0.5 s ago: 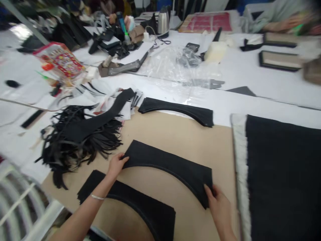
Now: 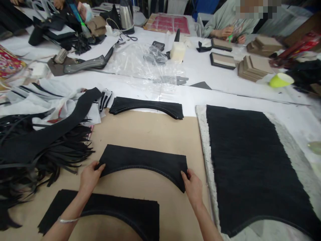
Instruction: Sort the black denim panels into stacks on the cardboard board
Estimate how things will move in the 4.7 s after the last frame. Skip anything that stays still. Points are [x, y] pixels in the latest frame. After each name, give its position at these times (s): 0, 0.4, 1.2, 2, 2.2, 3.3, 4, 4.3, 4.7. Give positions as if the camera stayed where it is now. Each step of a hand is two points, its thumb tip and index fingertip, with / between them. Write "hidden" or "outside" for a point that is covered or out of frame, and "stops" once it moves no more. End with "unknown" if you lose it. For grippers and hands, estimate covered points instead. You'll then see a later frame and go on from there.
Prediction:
black arched denim panel: hidden hidden hidden [108, 205] [107, 205] [109, 213] [144, 183] [146, 164] [148, 163]
left hand: [104, 164]/[101, 165] [118, 167]/[123, 159] [129, 182]/[132, 173] [143, 232]/[144, 233] [143, 221]/[144, 224] [96, 216]/[111, 222] [69, 193]/[68, 183] [93, 172]/[91, 169] [97, 172]/[92, 168]
right hand: [184, 172]/[185, 177] [183, 171]/[186, 172] [164, 183]/[164, 178] [161, 229]/[159, 228] outside/[154, 234] [133, 235]/[136, 220] [183, 201]/[182, 188] [178, 181]/[181, 183] [181, 179]/[184, 182]

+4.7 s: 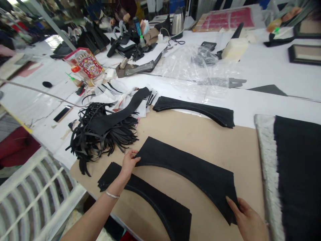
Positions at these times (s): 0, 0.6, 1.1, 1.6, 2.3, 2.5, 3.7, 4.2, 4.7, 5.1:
left hand: [141, 157]/[137, 153] [142, 158]/[137, 154] [142, 156]/[139, 149] [159, 163]/[164, 156] [159, 164]/[165, 157] [159, 165]/[163, 157] [146, 148]/[149, 145] [159, 162]/[164, 157] [160, 164]/[164, 158] [161, 165]/[164, 160]
right hand: [227, 197]/[230, 203] [230, 196]/[229, 200] [230, 197]/[229, 197] [229, 197]/[229, 197] [218, 191]/[218, 183] [198, 186]/[196, 175] [195, 187]/[194, 175] [196, 187]/[193, 175] [215, 199]/[213, 186] [206, 197]/[202, 183]

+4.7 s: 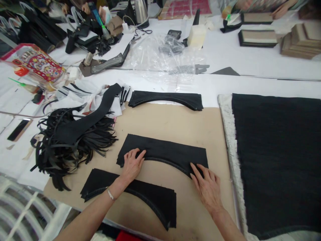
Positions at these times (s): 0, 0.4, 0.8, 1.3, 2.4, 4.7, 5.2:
black arched denim panel: [130, 186] [130, 186] [130, 186] [130, 186] [129, 189] [142, 187] [146, 191]
left hand: [142, 159]/[146, 152] [143, 159]/[146, 154] [156, 215]/[161, 208] [159, 214]/[161, 213] [158, 203]/[160, 206] [91, 185]/[92, 181] [99, 185]/[96, 186]
right hand: [192, 177]/[190, 165] [184, 177]/[181, 166] [180, 205]/[177, 196] [183, 213]/[181, 205] [174, 212]/[171, 210] unknown

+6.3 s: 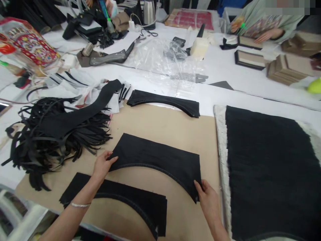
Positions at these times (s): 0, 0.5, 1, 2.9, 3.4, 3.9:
stack of black denim panels: hidden hidden hidden [156, 156] [164, 159] outside
black arched denim panel: [156, 157] [163, 157] [159, 156] hidden hidden hidden
left hand: [120, 157]/[115, 155] [117, 157]/[114, 156] [117, 157]/[113, 153] [123, 150]/[121, 150] unknown

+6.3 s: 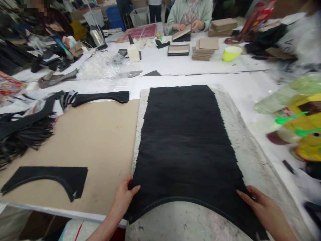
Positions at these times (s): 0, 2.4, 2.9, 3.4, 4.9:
left hand: [142, 187]/[140, 183] [139, 185]/[134, 177] [141, 187]/[133, 179] [139, 186]/[134, 178] [73, 187]/[72, 181]

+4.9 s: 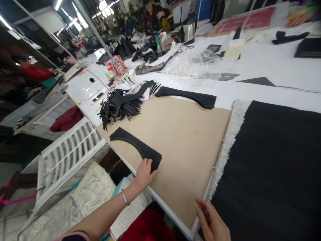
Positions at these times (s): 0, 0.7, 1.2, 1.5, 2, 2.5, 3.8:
black arched denim panel: [136, 143] [135, 142] [134, 141] [134, 142] [134, 141] [132, 140] [161, 127]
left hand: [153, 169]/[153, 163] [145, 162]/[148, 164] [144, 164]/[149, 161] [144, 163]/[148, 161] [147, 164]/[149, 161] [145, 168]/[145, 160] [136, 122]/[132, 120]
right hand: [192, 205]/[191, 200] [156, 171]/[157, 172] [149, 167]/[147, 167] [148, 166]/[147, 165] [151, 163]/[149, 165] [153, 152]/[150, 151] [185, 151]/[182, 143]

